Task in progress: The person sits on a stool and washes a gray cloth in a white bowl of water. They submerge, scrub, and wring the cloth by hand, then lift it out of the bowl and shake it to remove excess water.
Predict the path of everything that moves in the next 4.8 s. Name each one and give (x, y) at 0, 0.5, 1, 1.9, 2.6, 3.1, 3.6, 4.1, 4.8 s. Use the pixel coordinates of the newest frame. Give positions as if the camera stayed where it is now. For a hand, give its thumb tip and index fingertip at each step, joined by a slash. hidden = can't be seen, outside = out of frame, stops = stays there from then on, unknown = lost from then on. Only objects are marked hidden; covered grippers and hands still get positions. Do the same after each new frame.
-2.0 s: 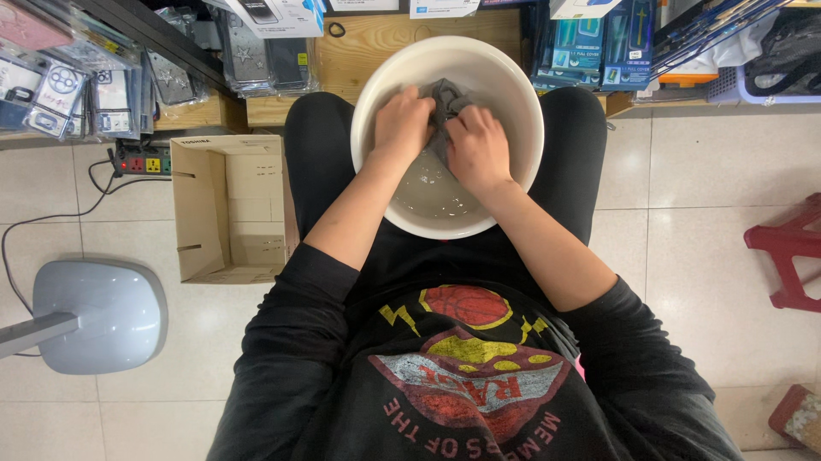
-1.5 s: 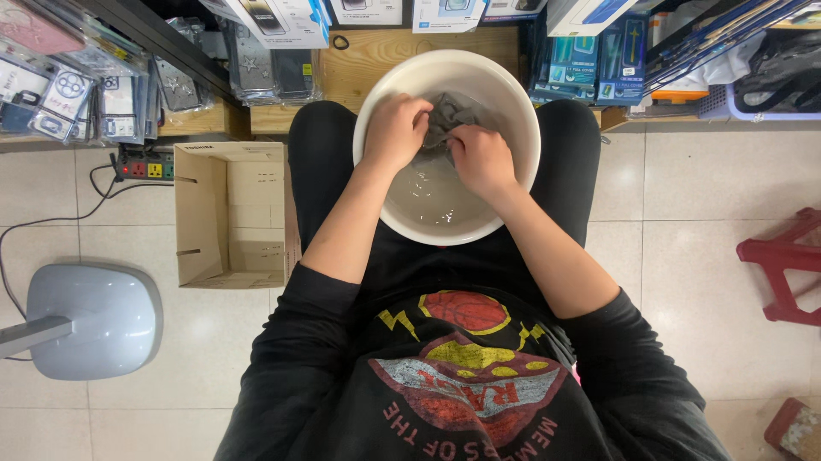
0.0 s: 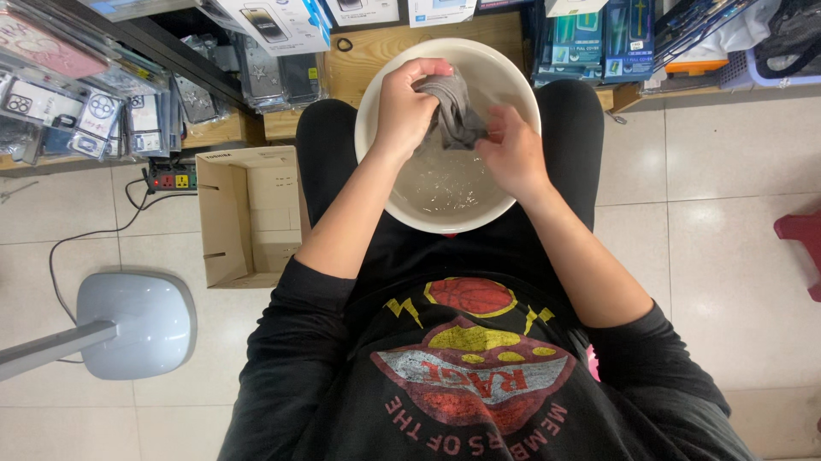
gray cloth: (453, 110) (447, 111) (430, 112) (448, 161) (438, 133) (441, 137) (441, 150) (435, 141) (457, 150)
left hand: (426, 103)/(452, 73) (428, 125)/(431, 86) (431, 120)/(430, 83) (450, 141)/(457, 120) (427, 140)/(427, 145) (426, 154)/(429, 135) (432, 145)/(433, 130) (428, 152)/(430, 153) (454, 153)/(455, 117)
right hand: (482, 144)/(490, 109) (472, 119)/(456, 97) (422, 128)/(435, 97) (436, 179)/(443, 167) (438, 126)/(452, 139) (434, 144)/(449, 149) (436, 178)/(453, 165) (431, 138)/(449, 142) (443, 173)/(453, 166)

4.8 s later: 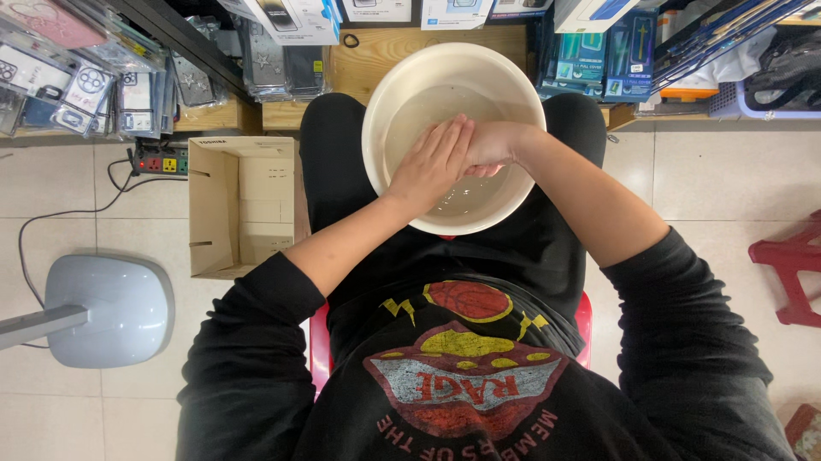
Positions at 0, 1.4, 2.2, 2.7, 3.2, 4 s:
gray cloth: (467, 154) (443, 129) (446, 109) (453, 100) (453, 85) (461, 89)
left hand: (464, 157)/(470, 121) (440, 149)/(436, 138) (423, 115)/(431, 110) (454, 125)/(441, 113) (467, 117)/(450, 113) (466, 93)/(452, 104)
right hand: (450, 176)/(461, 170) (457, 135)/(455, 122) (458, 117)/(455, 121) (475, 86)/(472, 89) (479, 87)/(479, 82) (459, 106)/(471, 79)

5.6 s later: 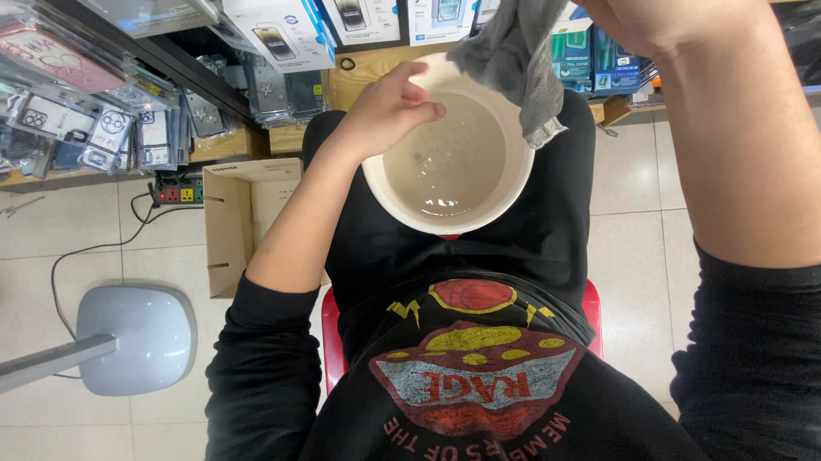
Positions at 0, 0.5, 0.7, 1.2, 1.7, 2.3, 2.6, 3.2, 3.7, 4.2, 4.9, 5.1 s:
gray cloth: hidden (500, 65) (476, 72) (466, 146) (483, 166) (485, 138) (414, 161) (366, 174) (259, 209) (251, 193) (405, 93) (425, 106)
white plastic bowl: (448, 145) (448, 145) (448, 145) (448, 145) (448, 145) (448, 145) (448, 145) (448, 145) (447, 145) (461, 120) (703, 153) (690, 176)
left hand: (442, 110)/(428, 72) (474, 56)/outside (449, 87)/(476, 66) (500, 155)/(515, 126) (490, 179)/(501, 143) (472, 195)/(466, 109) (420, 186)/(429, 174) (337, 175)/(347, 172) (246, 202)/(242, 183) (239, 176)/(239, 175) (408, 77)/(404, 63) (425, 91)/(423, 85)

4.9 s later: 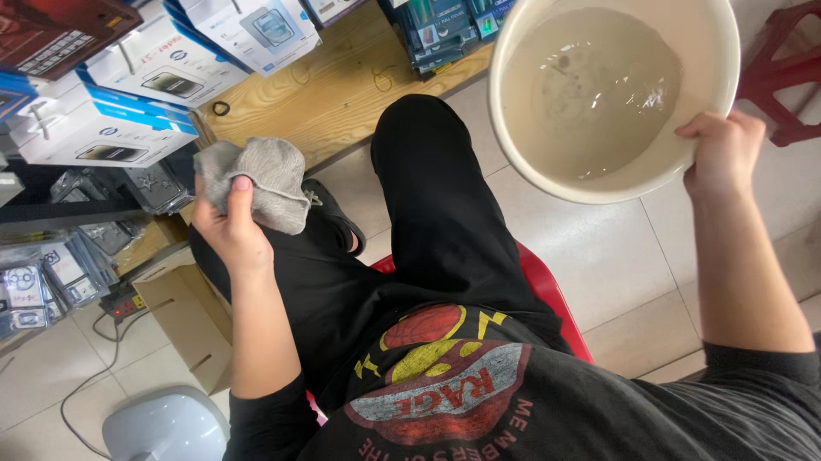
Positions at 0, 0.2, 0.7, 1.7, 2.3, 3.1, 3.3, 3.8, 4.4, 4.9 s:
gray cloth: (257, 182) (294, 169) (315, 175) (328, 190) (376, 311) (349, 313) (343, 314) (261, 198) (294, 157) (319, 145)
white plastic bowl: (612, 79) (613, 94) (558, 124) (544, 112) stops
left hand: (242, 178)/(233, 159) (280, 164)/(277, 152) (310, 178)/(305, 190) (310, 179)/(294, 184) (406, 272)/(398, 267) (336, 129)/(332, 131) (336, 153)/(333, 155) (282, 149)/(268, 133) (268, 168)/(252, 131) (323, 159)/(298, 107)
right hand: (683, 132)/(709, 138) (651, 159)/(662, 156) (553, 171)/(562, 172) (514, 142)/(514, 152) (298, 99)/(302, 101) (289, 437)/(225, 443) (293, 306)/(250, 282) (309, 168)/(299, 115) (328, 127)/(312, 93) (257, 133)/(230, 112)

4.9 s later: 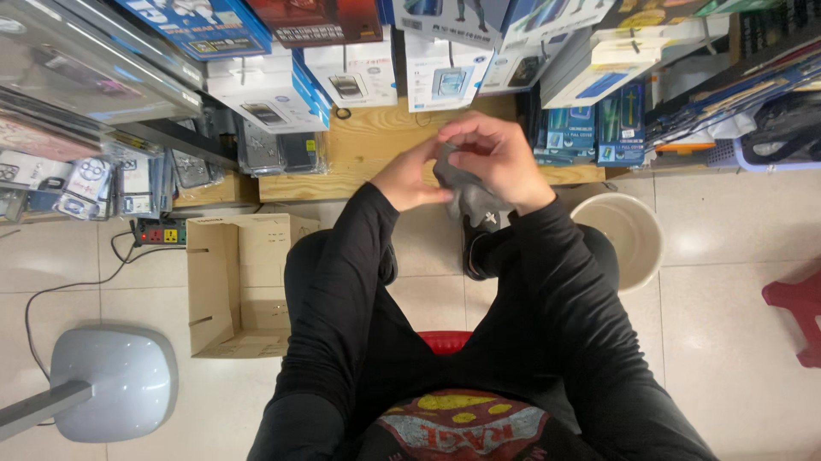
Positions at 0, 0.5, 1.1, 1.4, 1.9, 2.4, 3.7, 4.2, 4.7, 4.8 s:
gray cloth: (470, 190) (443, 168) (405, 152) (396, 150) (425, 144) (429, 137) (438, 157) (439, 158) (431, 139) (430, 142)
left hand: (458, 201)/(458, 150) (432, 187)/(424, 179) (383, 165)/(381, 110) (362, 155)/(329, 76) (350, 127)/(349, 107) (367, 147)/(362, 113) (413, 137)/(403, 138) (404, 138)/(392, 134) (411, 144)/(383, 124) (407, 143)/(383, 122)
right hand: (442, 161)/(436, 136) (504, 139)/(506, 116) (457, 135)/(439, 157) (451, 131)/(417, 136) (495, 126)/(526, 78) (500, 134)/(505, 106) (473, 157)/(470, 149) (475, 139)/(475, 126) (477, 140)/(476, 130) (482, 138)/(481, 128)

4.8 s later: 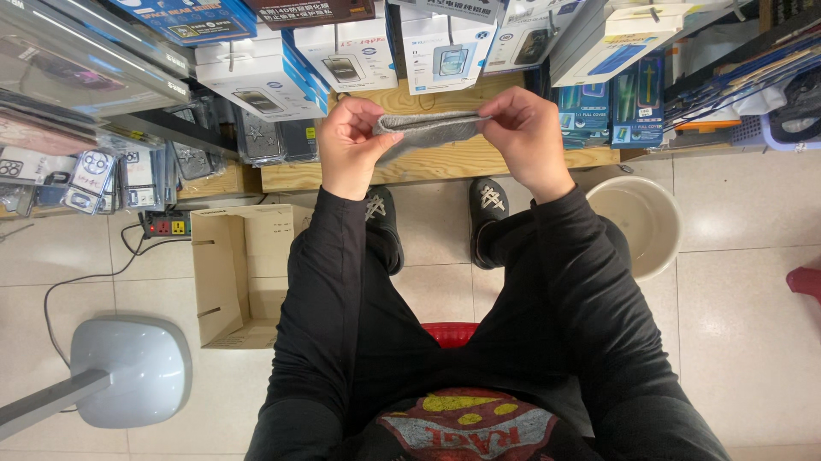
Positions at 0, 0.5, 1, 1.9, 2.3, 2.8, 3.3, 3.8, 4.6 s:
gray cloth: (427, 131) (438, 146) (434, 153) (385, 139) (405, 110) (422, 114) (433, 119) (438, 130) (436, 117)
left hand: (403, 132)/(376, 111) (424, 160)/(420, 106) (441, 147)/(440, 128) (308, 98)/(307, 102) (299, 97)/(297, 86) (308, 99)/(309, 99) (331, 96)/(334, 102) (431, 130)/(427, 126) (440, 141)/(430, 124)
right hand: (483, 125)/(482, 114) (468, 131)/(473, 100) (432, 164)/(437, 130) (473, 149)/(468, 135) (508, 104)/(515, 95) (535, 91)/(542, 85) (531, 83)/(539, 85) (449, 131)/(456, 128) (444, 146)/(441, 130)

